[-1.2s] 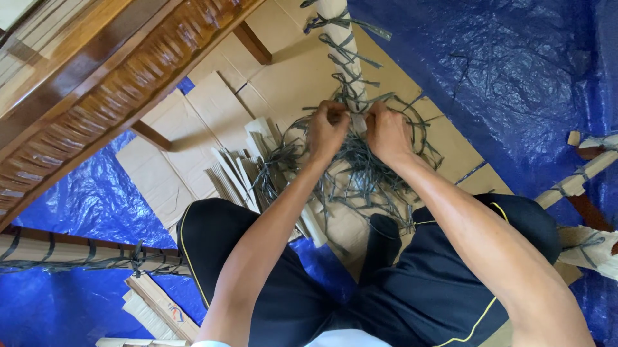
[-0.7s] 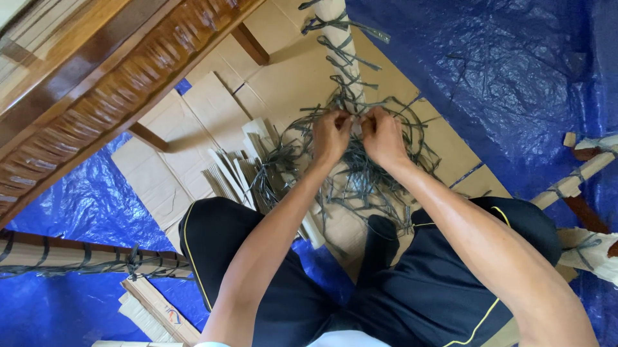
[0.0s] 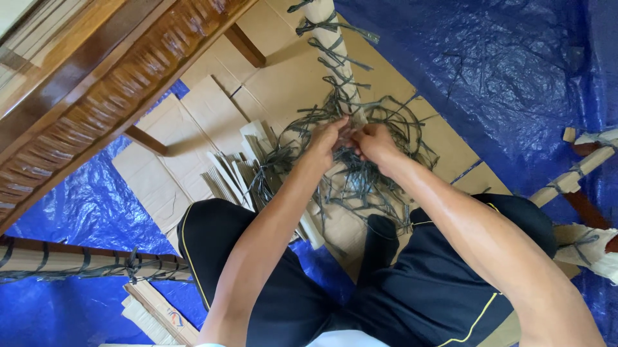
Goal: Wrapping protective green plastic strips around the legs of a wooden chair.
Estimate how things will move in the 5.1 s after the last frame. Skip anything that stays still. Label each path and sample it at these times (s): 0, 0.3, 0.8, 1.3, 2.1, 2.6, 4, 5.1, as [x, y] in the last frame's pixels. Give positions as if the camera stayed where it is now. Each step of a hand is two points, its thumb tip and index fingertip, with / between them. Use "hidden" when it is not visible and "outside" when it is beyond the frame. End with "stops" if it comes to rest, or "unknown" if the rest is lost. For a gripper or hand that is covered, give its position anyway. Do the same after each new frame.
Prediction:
large pile of green plastic strips: [365, 169] [365, 169] [365, 169] [365, 169] [365, 169] [365, 169] [393, 181] [415, 201]
small bunch of green plastic strips: [271, 167] [271, 167] [271, 167] [271, 167] [285, 170] [272, 155] [310, 222] [357, 164]
single green plastic strip: [351, 120] [354, 118] [351, 117] [353, 117] [368, 107] stops
left hand: [347, 116]/[351, 123] [347, 120]/[351, 122] [348, 120]/[347, 122] [349, 121]/[345, 118] [270, 155]/[248, 146] [256, 153]/[250, 153] [301, 229]/[300, 228] [346, 170]/[340, 170]
right hand: [353, 131]/[349, 140] [359, 124]/[355, 130] [356, 118]/[349, 127] [356, 116]/[353, 124] [367, 119]/[382, 119] [367, 116]/[371, 114] [346, 166]/[349, 148] [420, 143]/[430, 129]

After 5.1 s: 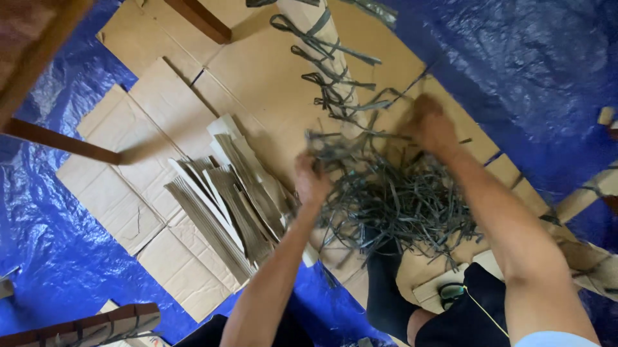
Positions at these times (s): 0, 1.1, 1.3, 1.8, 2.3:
large pile of green plastic strips: [401, 198] [376, 196] stops
bundle of cardboard strips: [237, 198] [237, 198] [227, 189] [227, 184] [239, 193]
left hand: [321, 163]/[315, 162] [224, 201]/[185, 208] [221, 208]/[190, 222] [238, 215]/[223, 212] [245, 218]/[235, 209]
right hand: [405, 125]/[416, 105] [387, 152]/[394, 148] [290, 181]/[293, 160] [243, 200]/[258, 178] [241, 202]/[261, 180]

